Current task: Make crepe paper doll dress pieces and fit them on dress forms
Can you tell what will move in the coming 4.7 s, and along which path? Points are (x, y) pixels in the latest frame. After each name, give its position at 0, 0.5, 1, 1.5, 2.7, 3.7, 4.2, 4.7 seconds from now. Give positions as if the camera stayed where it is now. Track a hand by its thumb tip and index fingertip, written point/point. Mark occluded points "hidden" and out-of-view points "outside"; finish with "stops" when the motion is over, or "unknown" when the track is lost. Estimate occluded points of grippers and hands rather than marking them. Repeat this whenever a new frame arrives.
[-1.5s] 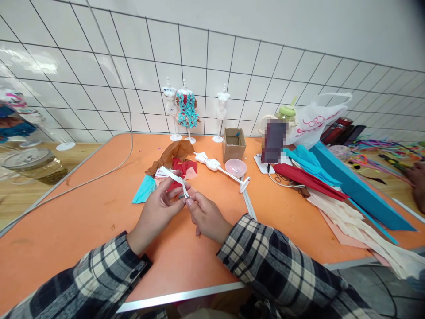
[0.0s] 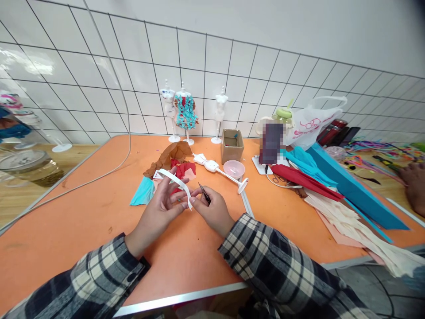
small black thread snips: (205, 194) (203, 197) (202, 200) (201, 199) (202, 202) (201, 199) (192, 203) hidden
left hand: (191, 200)/(176, 166) (189, 199)/(177, 168) (192, 200)/(176, 169) (191, 202)/(180, 171) (189, 198)/(173, 167) (188, 201)/(182, 174) (186, 195)/(169, 165) (188, 201)/(176, 168)
right hand: (191, 199)/(193, 199) (190, 202)/(189, 202) (190, 203)/(189, 205) (191, 201)/(190, 203) (188, 203)/(188, 202) (188, 203)/(189, 203) (192, 199)/(192, 212) (193, 200)/(193, 214)

